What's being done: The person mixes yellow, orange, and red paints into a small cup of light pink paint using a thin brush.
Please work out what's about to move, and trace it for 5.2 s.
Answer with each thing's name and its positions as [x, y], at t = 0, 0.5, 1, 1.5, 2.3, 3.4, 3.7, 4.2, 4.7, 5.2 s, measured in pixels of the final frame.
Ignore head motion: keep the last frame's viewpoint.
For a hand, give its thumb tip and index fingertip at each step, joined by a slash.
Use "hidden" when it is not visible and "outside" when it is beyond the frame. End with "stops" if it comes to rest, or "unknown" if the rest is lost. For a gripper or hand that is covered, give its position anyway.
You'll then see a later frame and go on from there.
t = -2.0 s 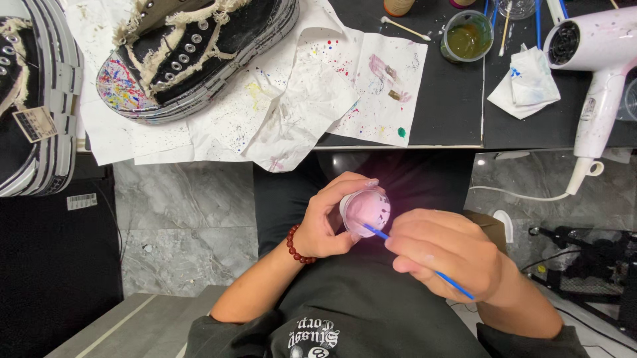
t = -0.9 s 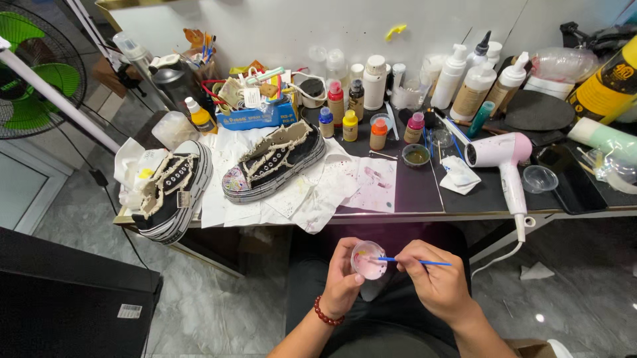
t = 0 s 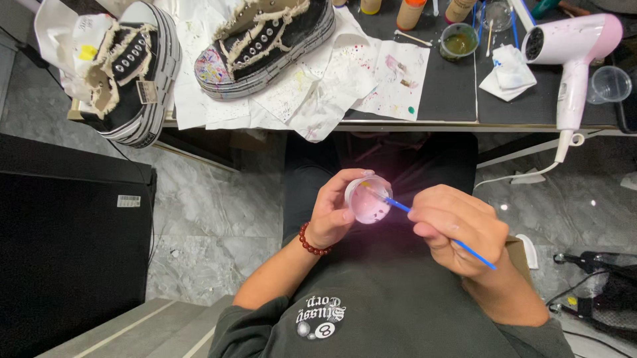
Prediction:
small clear cup of pink paint: [368, 199] [373, 208] [369, 211] [368, 211] [370, 212] [374, 209] [376, 206] [385, 204] [391, 188] [385, 188]
thin blue paintbrush: [434, 230] [423, 234] [423, 231] [414, 218] [414, 217] [416, 220] [415, 222] [446, 195] [437, 207] [438, 197]
left hand: [349, 216]/[371, 174] [353, 221]/[375, 184] [353, 224]/[370, 188] [347, 219]/[373, 190] [349, 217]/[378, 191] [354, 217]/[380, 186] [357, 217]/[379, 184] [390, 223]/[386, 180] [401, 199]/[387, 164] [401, 194]/[380, 165]
right hand: [409, 233]/[415, 217] [402, 236]/[412, 222] [397, 225]/[405, 216] [396, 211]/[400, 208] [394, 215]/[399, 208] [398, 219]/[400, 209] [396, 220]/[401, 211] [426, 194]/[429, 191] [422, 200]/[426, 191] [418, 195]/[423, 189]

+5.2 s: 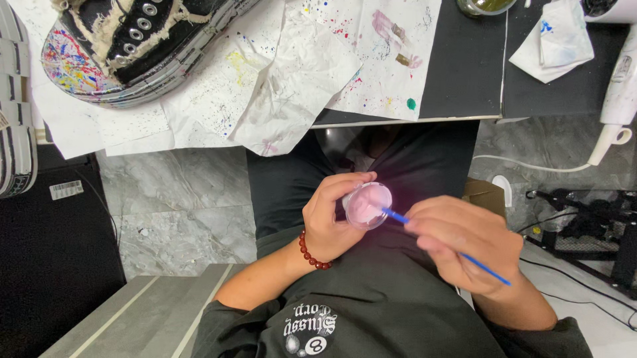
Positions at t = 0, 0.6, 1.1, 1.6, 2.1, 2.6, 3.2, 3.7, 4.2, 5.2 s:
small clear cup of pink paint: [367, 205] [364, 202] [364, 198] [362, 197] [359, 196] [362, 194] [363, 196] [360, 190] [358, 185] [355, 182]
thin blue paintbrush: [438, 242] [439, 243] [448, 239] [437, 229] [444, 222] [448, 220] [448, 226] [440, 215] [421, 228] [426, 236]
left hand: [387, 206]/[359, 179] [384, 204]/[357, 173] [380, 205]/[366, 169] [385, 196]/[359, 170] [384, 196]/[354, 167] [385, 195]/[363, 166] [385, 200]/[367, 169] [383, 191]/[361, 161] [381, 190]/[356, 158] [379, 185]/[352, 150]
right hand: [411, 235]/[418, 227] [418, 232]/[418, 224] [419, 236]/[421, 224] [405, 228]/[410, 216] [421, 215]/[419, 199] [433, 220]/[429, 209] [440, 226]/[431, 218] [430, 208]/[426, 206] [415, 220]/[413, 218] [406, 223]/[407, 220]

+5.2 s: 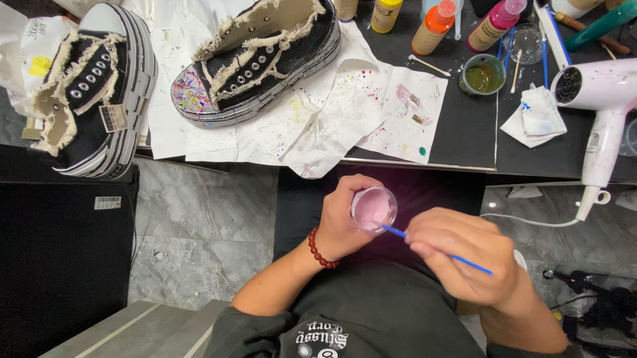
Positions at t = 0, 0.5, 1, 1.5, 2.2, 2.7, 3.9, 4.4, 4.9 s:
thin blue paintbrush: [432, 248] [428, 250] [436, 258] [437, 242] [422, 241] [427, 232] [423, 242] [441, 237] [445, 242]
right hand: [416, 237]/[418, 233] [408, 245]/[413, 235] [416, 248]/[419, 240] [413, 235]/[416, 229] [400, 235]/[405, 230] [405, 230]/[407, 227] [403, 232]/[408, 227] [424, 229]/[421, 226] [432, 234]/[424, 230]

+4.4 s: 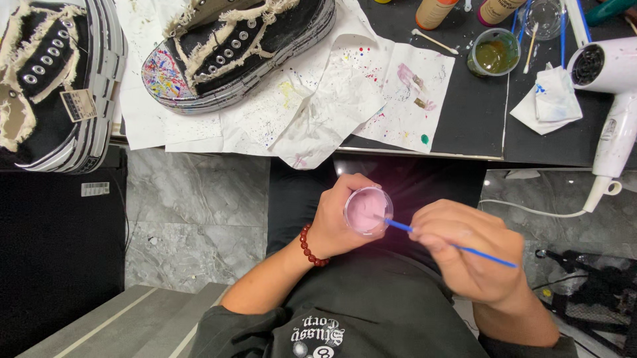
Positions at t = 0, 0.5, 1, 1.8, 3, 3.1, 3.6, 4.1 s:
small clear cup of pink paint: [368, 211] [373, 211] [372, 210] [367, 202] [373, 208] [377, 208] [384, 204] [361, 173]
thin blue paintbrush: [444, 241] [448, 245] [461, 235] [497, 233] [483, 216] [485, 224] [503, 249] [502, 205]
left hand: [388, 222]/[373, 186] [392, 222]/[378, 187] [393, 222]/[380, 187] [388, 218]/[373, 181] [392, 216]/[378, 184] [397, 217]/[381, 182] [401, 213]/[394, 176] [381, 191]/[370, 149]
right hand: [426, 232]/[423, 228] [434, 236]/[426, 232] [454, 235]/[442, 223] [504, 226]/[484, 217] [489, 216]/[469, 211] [483, 225]/[470, 217] [494, 255]/[488, 239] [526, 201]/[502, 203]

